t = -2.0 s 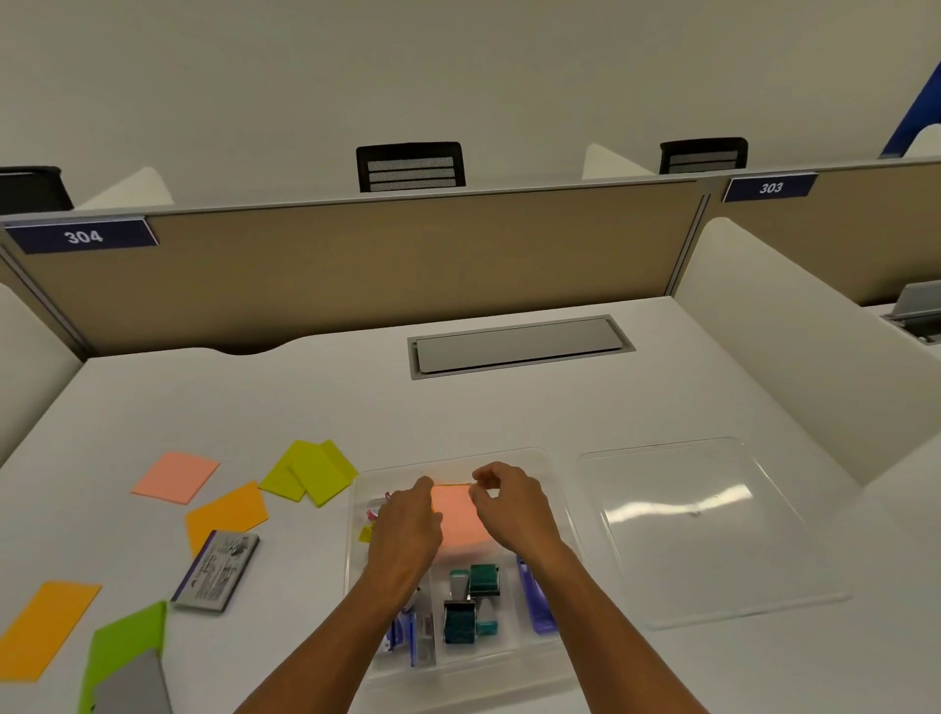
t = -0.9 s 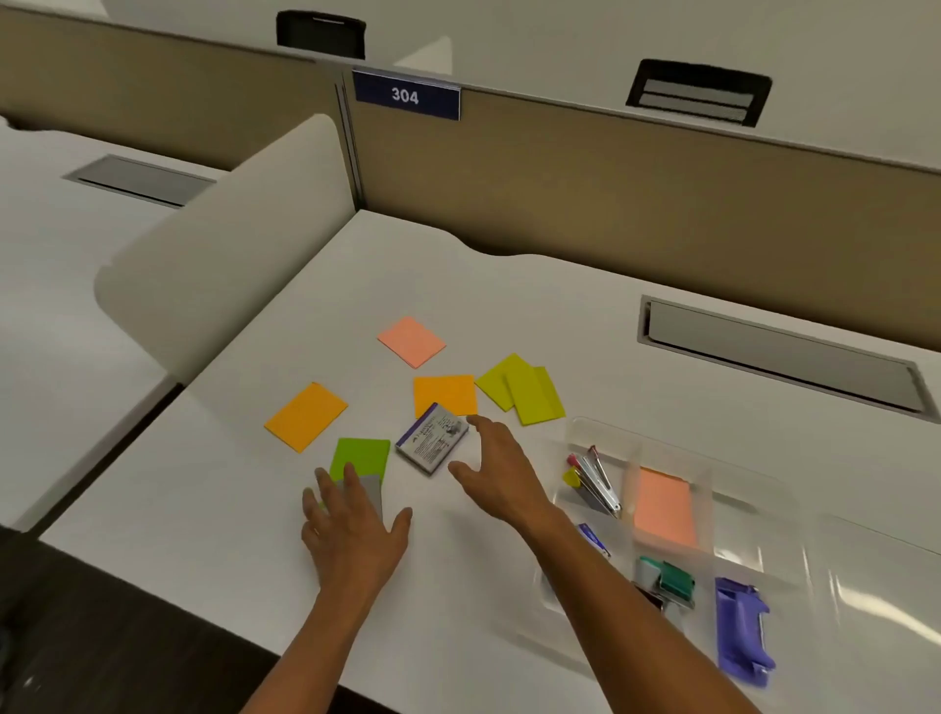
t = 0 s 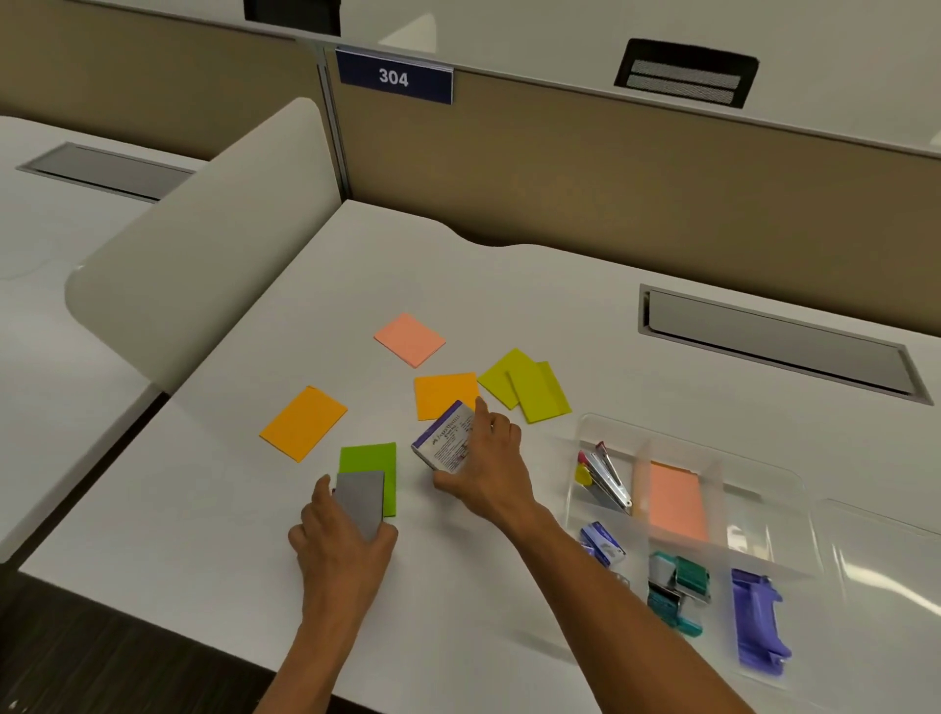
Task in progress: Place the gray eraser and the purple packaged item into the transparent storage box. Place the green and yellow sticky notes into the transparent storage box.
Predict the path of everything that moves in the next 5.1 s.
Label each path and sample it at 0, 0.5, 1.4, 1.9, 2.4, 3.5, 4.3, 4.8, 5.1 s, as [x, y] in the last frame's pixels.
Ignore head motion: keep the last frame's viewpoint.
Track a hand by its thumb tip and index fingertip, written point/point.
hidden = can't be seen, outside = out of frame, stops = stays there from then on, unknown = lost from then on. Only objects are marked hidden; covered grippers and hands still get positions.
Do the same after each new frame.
gray rectangular eraser: [359, 504] [505, 470] [703, 499] [746, 500] [760, 507] stops
purple and white packaged item: [445, 439] [602, 443] [743, 511] [723, 510] stops
green sticky note pad: [370, 471] [370, 471] [370, 471] [370, 471] [370, 471] [370, 471] [378, 464] [375, 449] [350, 422]
yellow sticky notes: [525, 386] [525, 386] [525, 386] [525, 386] [525, 386] [525, 386] [517, 378] [516, 376] [498, 394]
left hand: [389, 528]/[325, 483] [531, 495]/[471, 439] [739, 533]/[677, 463] [787, 539]/[726, 466] [790, 526]/[745, 472] [571, 523]/[541, 494] [404, 485]/[374, 458] [383, 457]/[360, 425] [342, 429]/[326, 422]
right hand: [429, 474]/[482, 397] [588, 483]/[638, 403] [753, 548]/[746, 484] [782, 505]/[776, 475] [813, 530]/[819, 498] [634, 575]/[631, 533] [511, 418]/[528, 383] [506, 391]/[546, 372] [484, 406]/[524, 369]

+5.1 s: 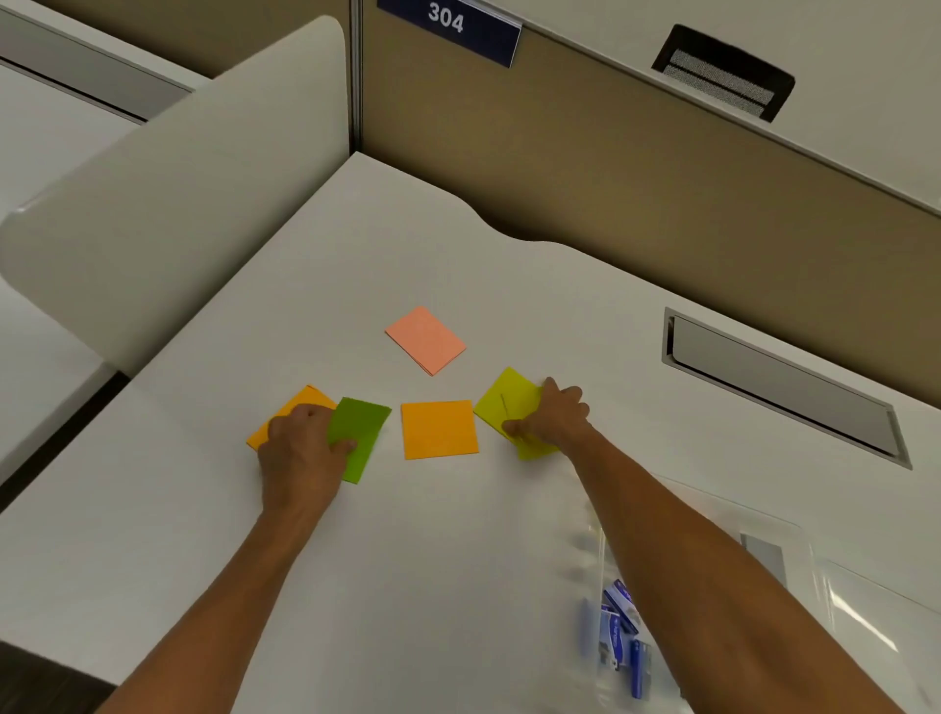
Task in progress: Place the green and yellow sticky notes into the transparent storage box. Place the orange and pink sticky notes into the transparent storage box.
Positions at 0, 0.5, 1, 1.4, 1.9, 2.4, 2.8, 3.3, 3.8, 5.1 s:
green sticky note pad: [357, 437] [345, 437] [326, 457] [336, 467] [536, 472] [674, 512] [707, 537] [704, 561] [696, 547] [696, 547]
orange sticky note pad: [294, 412] [313, 402] [327, 490] [355, 504] [559, 513] [699, 563] [734, 584] [713, 607] hidden hidden
yellow sticky notes: [515, 412] [497, 437] [502, 447] [610, 477] [742, 551] [713, 566] [715, 605] hidden hidden hidden
orange sticky note pad: [440, 428] [440, 428] [440, 428] [440, 428] [440, 428] [440, 428] [440, 428] [440, 428] [440, 428] [410, 445]
left hand: [347, 444]/[328, 433] [339, 446]/[316, 413] [324, 472]/[297, 454] [335, 487]/[310, 458] [540, 483]/[512, 436] [675, 532]/[660, 460] [712, 559]/[703, 480] [729, 564]/[705, 503] [586, 501]/[576, 461] [413, 465]/[375, 406]
right hand: [501, 427]/[546, 388] [481, 458]/[522, 402] [507, 442]/[533, 401] [623, 451]/[619, 432] [742, 541]/[749, 495] [727, 559]/[721, 525] [777, 578]/[782, 528] [797, 579]/[805, 537] [674, 507]/[675, 471] [418, 365]/[467, 344]

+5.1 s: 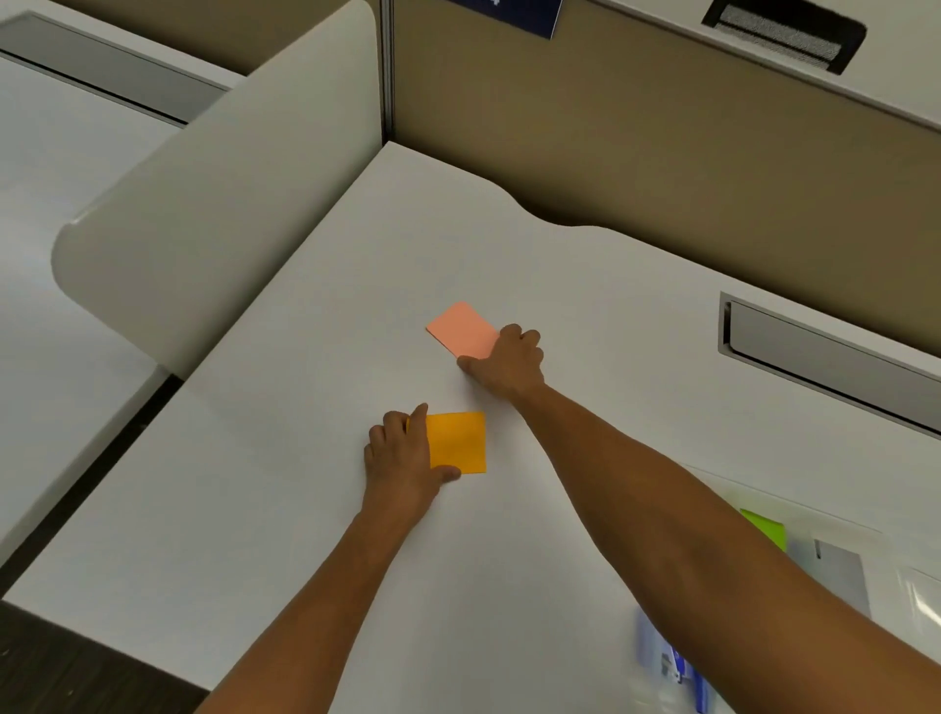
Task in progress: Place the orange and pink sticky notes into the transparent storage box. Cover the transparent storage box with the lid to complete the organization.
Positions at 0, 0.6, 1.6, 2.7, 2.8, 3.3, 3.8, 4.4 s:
orange sticky note pad: [453, 443] [454, 458] [721, 514] [758, 550] stops
pink sticky note pad: [463, 333] [499, 395] [807, 559] hidden hidden hidden hidden hidden
transparent plastic lid: [922, 618] [922, 618] [922, 618] [922, 618] [922, 618] [922, 618] [893, 659] outside
left hand: [458, 464]/[417, 404] [435, 461]/[418, 454] [711, 534]/[704, 496] [755, 567]/[757, 535] [762, 571]/[758, 544] outside outside outside
right hand: [459, 361]/[508, 338] [515, 420]/[525, 404] [816, 585]/[834, 538] outside outside outside outside outside

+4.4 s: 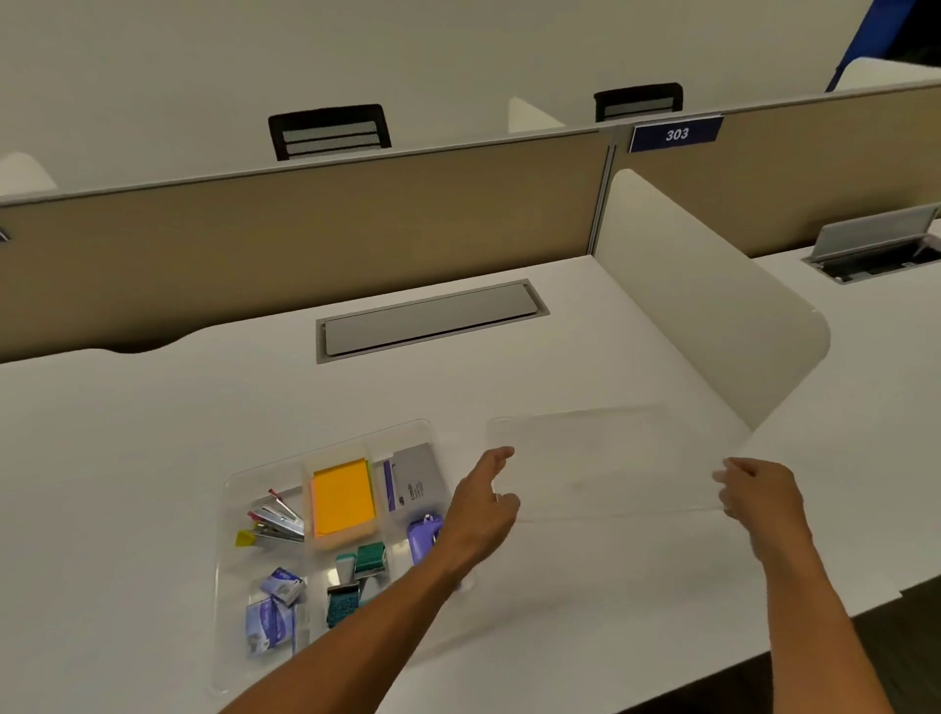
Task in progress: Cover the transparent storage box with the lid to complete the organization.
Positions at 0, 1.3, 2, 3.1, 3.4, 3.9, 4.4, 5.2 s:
transparent plastic lid: [610, 464] [390, 509] [385, 525] [383, 532] [383, 526] [392, 535] [385, 511] [377, 482]
transparent storage box: [346, 552] [346, 552] [346, 552] [346, 552] [346, 552] [346, 552] [335, 523] [332, 490]
left hand: [507, 498]/[512, 451] [211, 481]/[202, 458] [241, 508]/[224, 484] [289, 565]/[255, 512] [293, 503]/[260, 456] [315, 501]/[274, 451] [291, 492]/[281, 454] [303, 504]/[271, 456]
right hand: [726, 474]/[718, 477] [441, 457]/[456, 415] [420, 480]/[441, 461] [387, 532]/[425, 473] [363, 485]/[401, 423] [362, 478]/[405, 417] [367, 477]/[401, 413] [367, 487]/[406, 424]

